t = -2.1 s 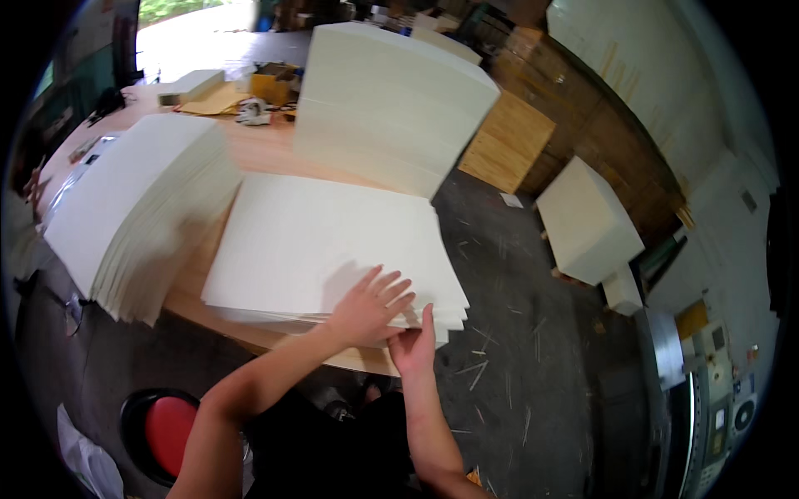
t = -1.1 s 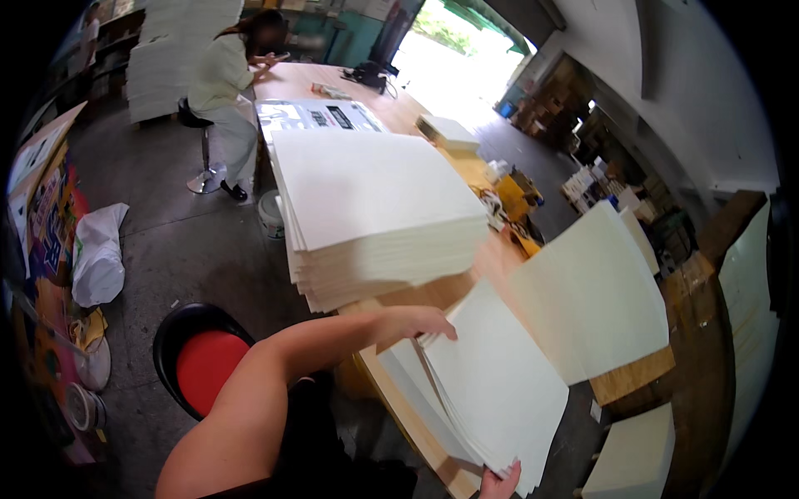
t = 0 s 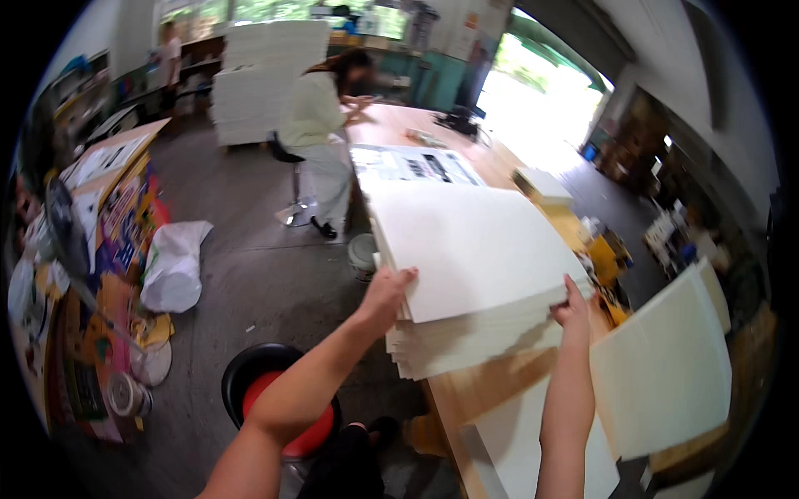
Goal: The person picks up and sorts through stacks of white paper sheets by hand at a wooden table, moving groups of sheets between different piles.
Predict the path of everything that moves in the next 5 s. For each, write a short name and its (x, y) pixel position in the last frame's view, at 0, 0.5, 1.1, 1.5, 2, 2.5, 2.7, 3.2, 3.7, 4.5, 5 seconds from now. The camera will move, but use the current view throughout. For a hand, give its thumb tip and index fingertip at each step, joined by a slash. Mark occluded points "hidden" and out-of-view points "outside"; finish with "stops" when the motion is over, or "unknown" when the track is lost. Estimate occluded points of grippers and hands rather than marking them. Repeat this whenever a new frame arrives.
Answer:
bundle of white paper sheets: (472, 247) (506, 251) (538, 266) (531, 268) (544, 277) (543, 297) stops
bundle of white paper sheets: (531, 447) (531, 447) (531, 447) (531, 447) (531, 447) (531, 447) (531, 447) (531, 447) (531, 447) (547, 461) (549, 455)
left hand: (418, 270)/(423, 270) (408, 253)/(415, 259) (500, 289)/(498, 272) (496, 294)/(491, 279) (490, 277)/(488, 257) (461, 373)/(468, 373) (464, 379)/(467, 373) (469, 382)/(477, 374) (478, 392)/(483, 380) outside outside
right hand: (568, 273)/(563, 275) (514, 430)/(501, 434) outside outside outside outside outside outside outside outside outside

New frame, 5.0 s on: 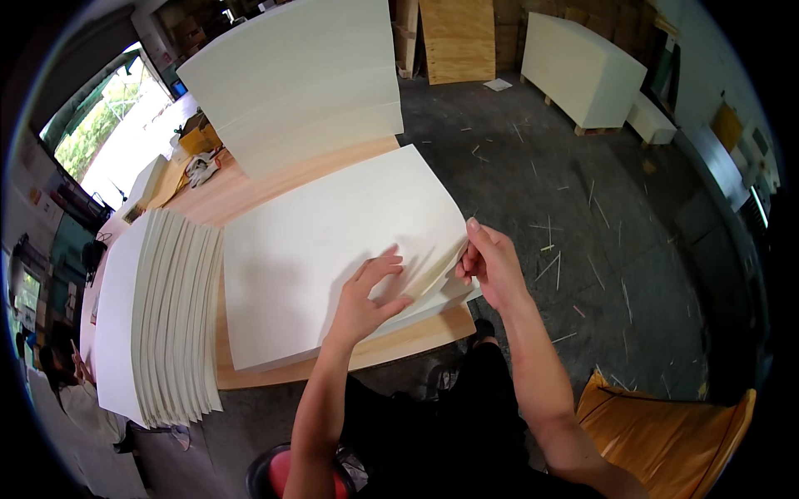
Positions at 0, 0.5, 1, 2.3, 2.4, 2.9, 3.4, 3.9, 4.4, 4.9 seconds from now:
left hand: (408, 295)/(403, 261) (411, 306)/(409, 276) (410, 299)/(413, 273) (417, 293)/(422, 257) (417, 292)/(423, 257) (419, 295)/(425, 273) (414, 289)/(421, 267) (420, 295)/(424, 271) stops
right hand: (462, 227)/(474, 257) (462, 227)/(468, 254) (461, 226)/(467, 254) (438, 305)/(439, 289) (471, 283)/(478, 281) (464, 238)/(472, 260) (470, 234)/(475, 262) (466, 233)/(471, 259) stops

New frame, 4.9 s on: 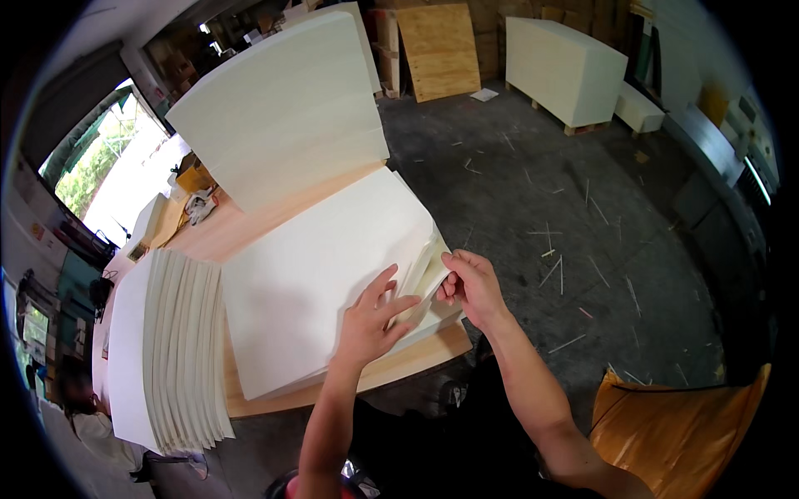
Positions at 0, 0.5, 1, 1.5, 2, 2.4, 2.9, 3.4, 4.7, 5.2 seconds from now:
left hand: (409, 315)/(416, 296) (419, 325)/(425, 298) (417, 314)/(417, 277) (404, 307)/(425, 291) (425, 327)/(424, 292) (410, 310)/(419, 290) (423, 323)/(425, 294) (407, 304)/(422, 289) (418, 323)/(430, 300) (418, 315)/(422, 283)
right hand: (447, 253)/(456, 278) (435, 329)/(433, 309) (460, 304)/(465, 301) (456, 268)/(463, 292) (452, 260)/(461, 286) (463, 255)/(469, 285) (450, 259)/(460, 282) (447, 264)/(459, 286) (431, 330)/(434, 317) (433, 331)/(426, 315)

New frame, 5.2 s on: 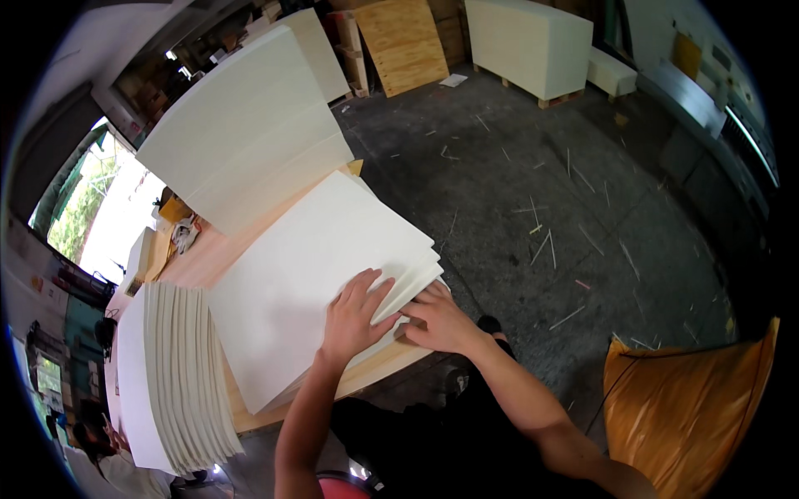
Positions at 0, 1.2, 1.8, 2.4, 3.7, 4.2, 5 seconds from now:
bundle of white paper sheets: (312, 278) (300, 279) (303, 278) (301, 279) (300, 278) (301, 280) (297, 292)
left hand: (392, 314)/(390, 282) (401, 322)/(399, 293) (384, 311)/(395, 289) (396, 320)/(399, 294) (394, 315)/(401, 294) (397, 318)/(401, 297) (245, 412)/(259, 376)
right hand: (408, 327)/(400, 312) (422, 261)/(431, 283) (425, 268)/(438, 287) (418, 263)/(428, 282) (418, 262)/(429, 282) (420, 284)/(400, 283) (426, 254)/(408, 260)

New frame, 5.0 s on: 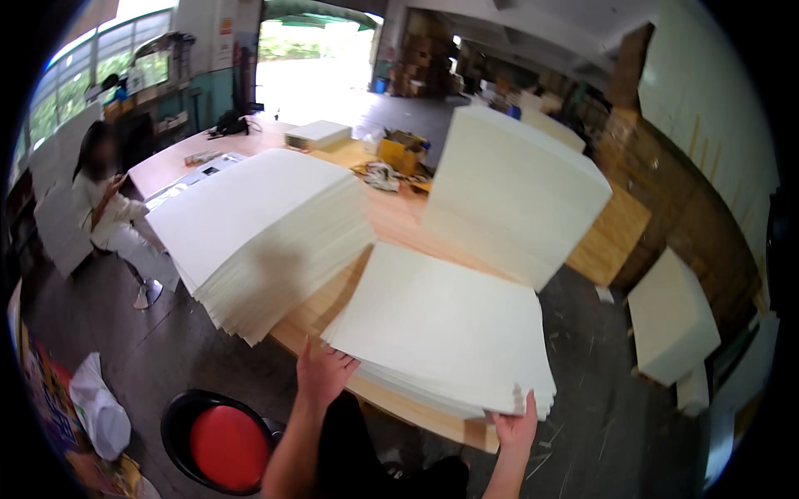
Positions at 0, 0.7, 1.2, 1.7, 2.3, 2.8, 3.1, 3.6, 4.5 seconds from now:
bundle of white paper sheets: (443, 324) (433, 304) (247, 164) (235, 197) (250, 192) stops
left hand: (304, 336)/(346, 331) (381, 301)/(394, 285) (175, 250)/(181, 228) (180, 247)/(192, 248) (147, 308)/(139, 297) (477, 392)/(488, 391) (474, 389)/(486, 389) (481, 399)/(493, 388) (480, 410)/(496, 392)
right hand: (533, 392)/(516, 383) (531, 379)/(522, 378) (401, 176)/(398, 171) (333, 180)/(333, 184) (501, 413)/(493, 426) (526, 424)/(520, 438) (533, 412)/(523, 432) (531, 391)/(527, 409) (539, 383)/(532, 402)

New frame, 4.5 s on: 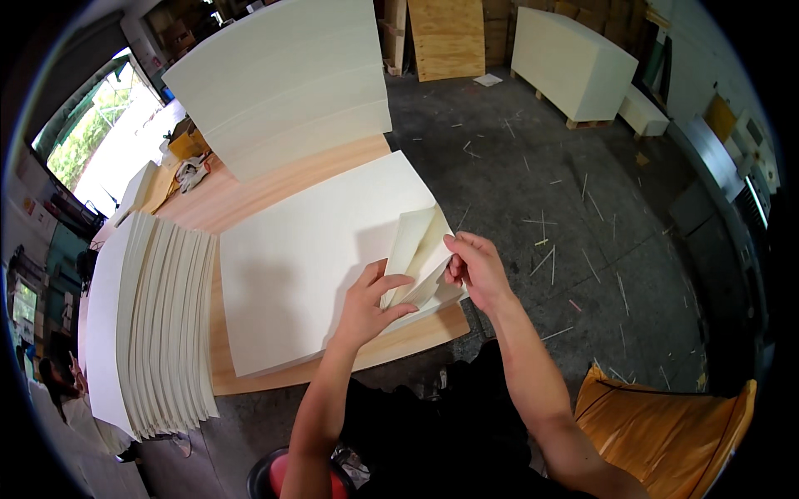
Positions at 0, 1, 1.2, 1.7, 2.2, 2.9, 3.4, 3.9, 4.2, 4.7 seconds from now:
left hand: (414, 307)/(411, 278) (412, 304)/(412, 275) (416, 308)/(413, 276) (415, 308)/(423, 277) (409, 291)/(419, 265) (421, 308)/(421, 275) (409, 291)/(420, 274) (403, 287)/(413, 267) (421, 305)/(421, 273) (406, 290)/(412, 266)
right hand: (448, 234)/(459, 260) (446, 239)/(457, 262) (457, 240)/(463, 265) (430, 318)/(420, 295) (464, 272)/(483, 281) (453, 242)/(460, 267) (447, 243)/(458, 267) (445, 250)/(456, 273) (450, 242)/(459, 267) (449, 251)/(459, 275)

